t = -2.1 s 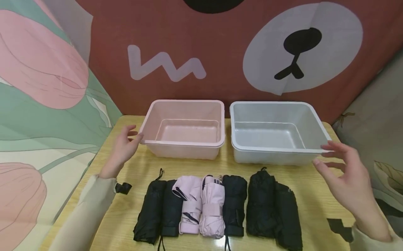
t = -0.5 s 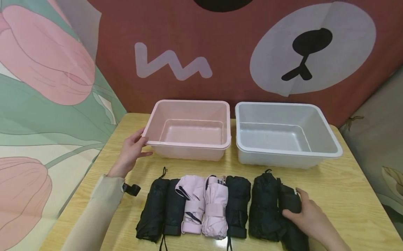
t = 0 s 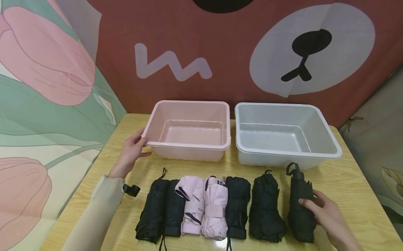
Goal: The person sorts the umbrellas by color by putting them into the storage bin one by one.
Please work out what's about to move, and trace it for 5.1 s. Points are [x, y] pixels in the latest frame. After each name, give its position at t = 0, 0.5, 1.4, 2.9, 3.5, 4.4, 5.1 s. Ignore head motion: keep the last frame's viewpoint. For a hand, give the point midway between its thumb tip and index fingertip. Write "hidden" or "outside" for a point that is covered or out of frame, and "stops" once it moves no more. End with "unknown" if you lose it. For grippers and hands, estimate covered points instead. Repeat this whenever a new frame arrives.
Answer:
black folded umbrella: [295, 208] [298, 196] [303, 150] [235, 117] [229, 118] [223, 121] [209, 136]

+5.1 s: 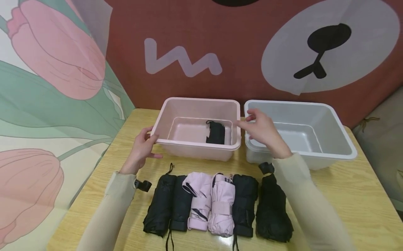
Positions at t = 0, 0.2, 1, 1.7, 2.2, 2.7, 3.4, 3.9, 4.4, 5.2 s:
bulky black folded umbrella: [273, 209] [273, 209] [273, 209] [274, 207] [273, 207] [272, 206] [273, 206] [273, 207] [277, 202] [275, 191]
right hand: [244, 116] [253, 113] [304, 155] [282, 189] [277, 189] [272, 192] [271, 192] [272, 192] [276, 189] [277, 180]

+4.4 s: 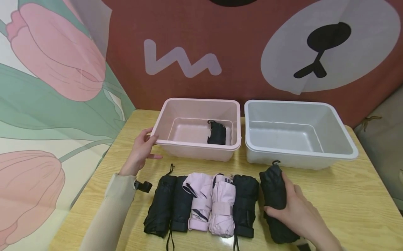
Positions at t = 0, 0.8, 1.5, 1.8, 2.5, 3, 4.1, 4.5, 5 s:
bulky black folded umbrella: [277, 203] [275, 191] [278, 176] [281, 166] [266, 146] [256, 131] [232, 120] [224, 118] [218, 118]
right hand: [277, 190] [277, 180] [281, 166] [284, 158] unknown

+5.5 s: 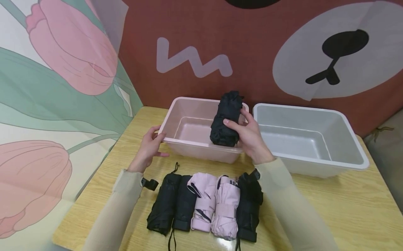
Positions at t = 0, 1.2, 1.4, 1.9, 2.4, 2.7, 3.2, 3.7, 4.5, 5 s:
bulky black folded umbrella: [226, 119] [224, 121] [222, 122] [193, 130] stops
right hand: [235, 114] [234, 117] [232, 118] [234, 118] [248, 118] [263, 121] [287, 133] [278, 154] [258, 188] [252, 194]

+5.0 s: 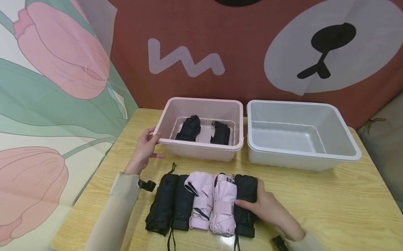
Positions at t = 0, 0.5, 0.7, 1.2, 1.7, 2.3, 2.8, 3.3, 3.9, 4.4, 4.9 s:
black folded umbrella with wrist strap: [246, 205] [246, 205] [246, 205] [249, 205] [251, 203] [256, 197] [267, 186] [275, 176] [280, 156] [274, 140] [264, 132]
right hand: [249, 190] [248, 190] [249, 190] [254, 191] [255, 191] [256, 191] [268, 185] [273, 177] [280, 160] [273, 143] [265, 137]

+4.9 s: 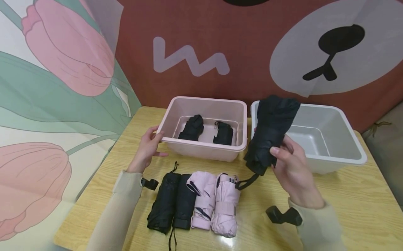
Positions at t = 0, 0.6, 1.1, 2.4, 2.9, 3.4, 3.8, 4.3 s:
black folded umbrella with wrist strap: [270, 133] [256, 128] [244, 124] [229, 116] [227, 117] [224, 118] [206, 129] [206, 129]
right hand: [270, 138] [256, 132] [245, 128] [229, 119] stops

